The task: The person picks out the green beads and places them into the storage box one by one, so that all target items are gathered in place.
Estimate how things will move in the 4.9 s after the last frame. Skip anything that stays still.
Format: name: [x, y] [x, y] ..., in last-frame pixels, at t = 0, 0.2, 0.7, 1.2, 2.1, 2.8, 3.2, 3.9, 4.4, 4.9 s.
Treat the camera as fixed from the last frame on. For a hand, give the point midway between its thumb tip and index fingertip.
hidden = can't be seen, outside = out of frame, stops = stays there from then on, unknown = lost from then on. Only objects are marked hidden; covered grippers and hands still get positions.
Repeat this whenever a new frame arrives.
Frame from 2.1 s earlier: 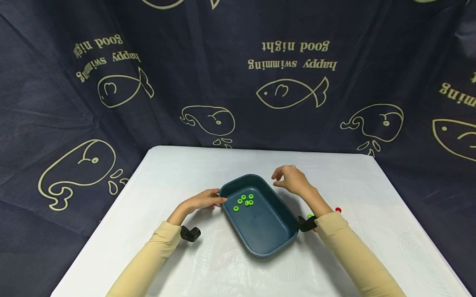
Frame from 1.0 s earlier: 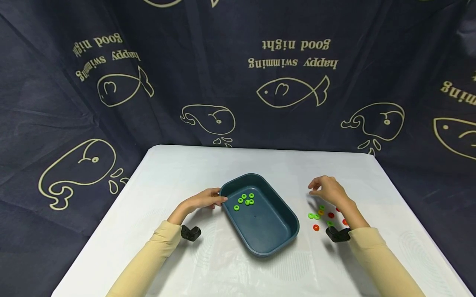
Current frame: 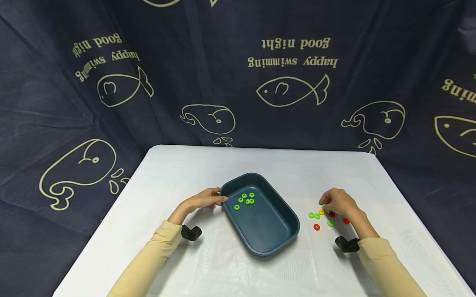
green ring bead: [324, 207] [325, 206] [322, 198] [307, 186] [255, 184] [235, 199] [230, 207] stops
right hand: [324, 208] [325, 209] [322, 201] [307, 188] [253, 185] [234, 197] [234, 196] [253, 182] [272, 178] [290, 184]

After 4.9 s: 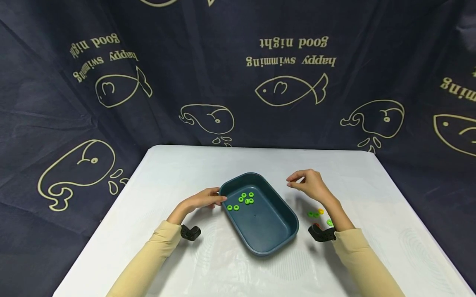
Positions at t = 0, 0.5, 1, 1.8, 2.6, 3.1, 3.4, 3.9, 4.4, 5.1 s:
green ring bead: [310, 214] [310, 214] [311, 213] [310, 197] [262, 177] [241, 187] [239, 193] [232, 197] stops
right hand: [289, 184] [303, 196] [310, 215] [310, 199] [262, 180] [240, 190] [238, 194] [240, 192] [249, 184] [282, 180]

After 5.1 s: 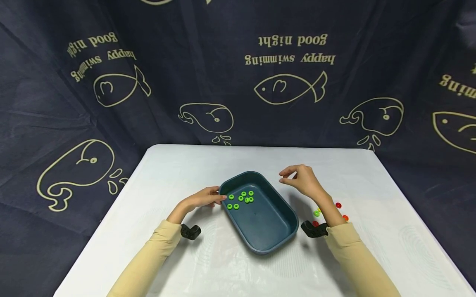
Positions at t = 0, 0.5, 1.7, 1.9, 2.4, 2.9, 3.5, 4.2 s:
green ring bead: [317, 214] [317, 214] [316, 214] [316, 213] [310, 195] [283, 180] [250, 181] [248, 190]
right hand: [281, 178] [298, 188] [317, 216] [317, 215] [311, 198] [283, 182] [250, 183] [246, 187]

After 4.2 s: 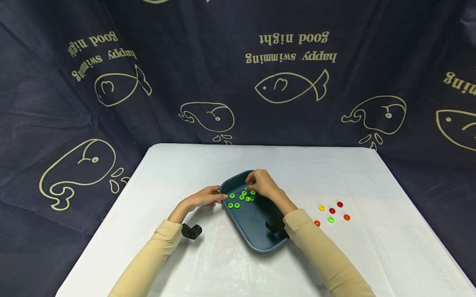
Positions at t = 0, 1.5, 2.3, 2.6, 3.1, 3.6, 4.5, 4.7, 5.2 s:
green ring bead: [331, 219] [331, 219] [331, 219] [331, 219] [331, 219] [334, 223] [332, 215] [330, 209] [317, 194]
right hand: [247, 186] [268, 184] [293, 190] [303, 193] [321, 204] [328, 216] [330, 217] [329, 212] [316, 196]

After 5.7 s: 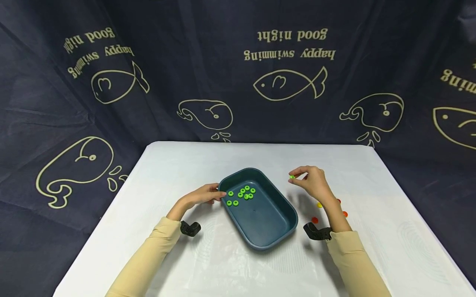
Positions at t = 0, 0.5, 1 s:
green ring bead: [292, 177] [264, 173] [252, 178]
right hand: [291, 179] [263, 175] [250, 179]

